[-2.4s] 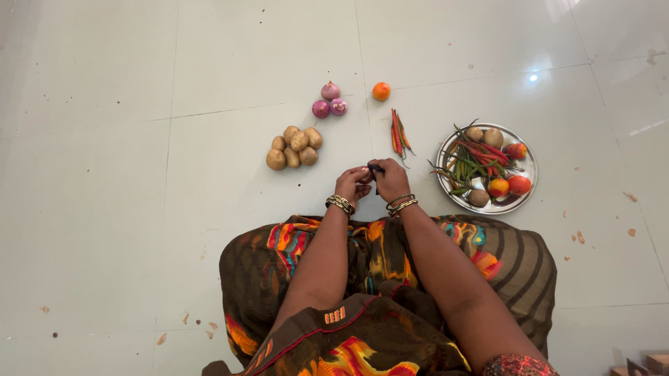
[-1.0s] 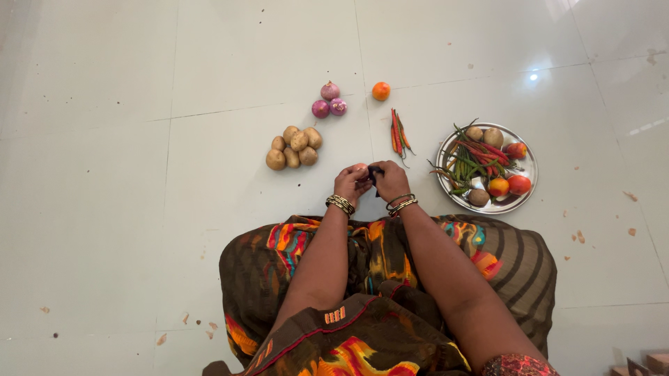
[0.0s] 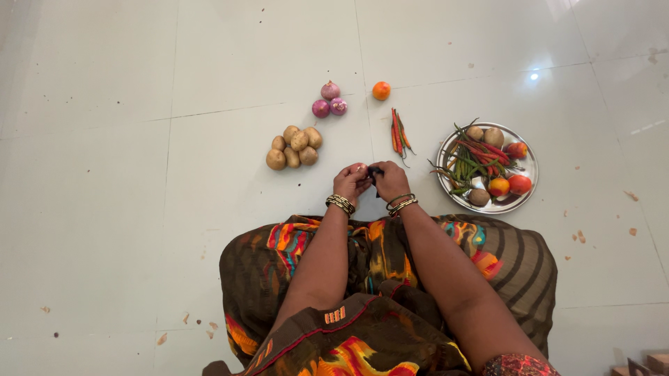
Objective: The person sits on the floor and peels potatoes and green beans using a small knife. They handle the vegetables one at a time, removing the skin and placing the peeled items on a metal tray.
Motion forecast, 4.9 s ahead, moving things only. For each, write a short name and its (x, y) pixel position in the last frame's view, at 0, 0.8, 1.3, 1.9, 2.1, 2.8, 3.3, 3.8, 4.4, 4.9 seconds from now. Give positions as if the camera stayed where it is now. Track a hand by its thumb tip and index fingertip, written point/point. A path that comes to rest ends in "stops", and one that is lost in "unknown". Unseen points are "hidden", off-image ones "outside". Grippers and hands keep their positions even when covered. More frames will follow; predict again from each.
small red onion: (362, 170) (364, 170) (361, 169) (358, 171) (356, 178) (372, 184) (346, 157) (368, 160) stops
black cloth: (373, 172) (376, 171) (375, 171) (372, 170) (359, 164) (323, 199) (432, 149) (399, 153) (382, 156) (382, 157)
left hand: (364, 166)/(361, 166) (369, 168)/(366, 167) (368, 166)/(364, 166) (364, 166)/(360, 167) (364, 173)/(358, 171) (381, 188)/(368, 182) (350, 155)/(348, 153) (363, 152)/(369, 156) (365, 157)/(369, 155) (367, 160)/(370, 155)
right hand: (376, 173)/(373, 167) (378, 171)/(375, 164) (377, 171)/(374, 164) (374, 168)/(370, 161) (363, 169)/(359, 160) (338, 210)/(327, 199) (438, 137)/(439, 129) (395, 154)/(400, 143) (386, 166)/(378, 155) (387, 167)/(379, 155)

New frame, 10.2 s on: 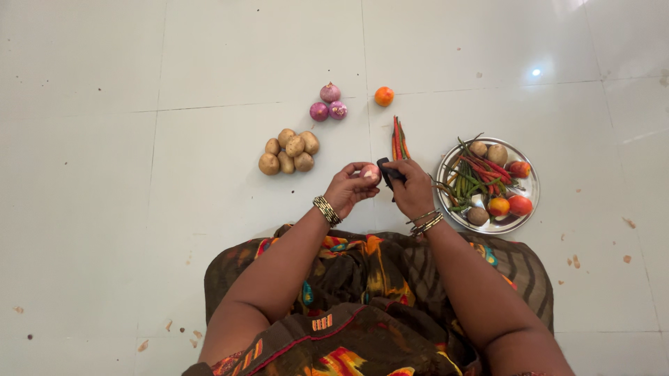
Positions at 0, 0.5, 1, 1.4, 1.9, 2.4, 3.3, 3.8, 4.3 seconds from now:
small red onion: (370, 173) (340, 139) (330, 124) (327, 126) (340, 128) stops
black cloth: (389, 172) (402, 164) (435, 152) (458, 150) (419, 166) (501, 165) (487, 202) (497, 183) (411, 186)
small brown potato: (477, 216) (477, 216) (477, 216) (477, 216) (477, 216) (477, 216) (483, 216) (487, 192) (363, 186)
left hand: (372, 176)/(371, 167) (350, 142)/(335, 131) (337, 125)/(320, 121) (341, 132)/(315, 129) (346, 149)/(333, 139) (320, 167)/(315, 164) (338, 166)/(332, 161) (351, 165)/(346, 162) (358, 169)/(375, 173)
right hand: (392, 176)/(386, 165) (404, 162)/(401, 152) (436, 146)/(438, 137) (462, 143)/(468, 135) (417, 158)/(417, 153) (510, 153)/(509, 152) (476, 216)/(491, 211) (483, 186)/(497, 187) (403, 169)/(402, 167)

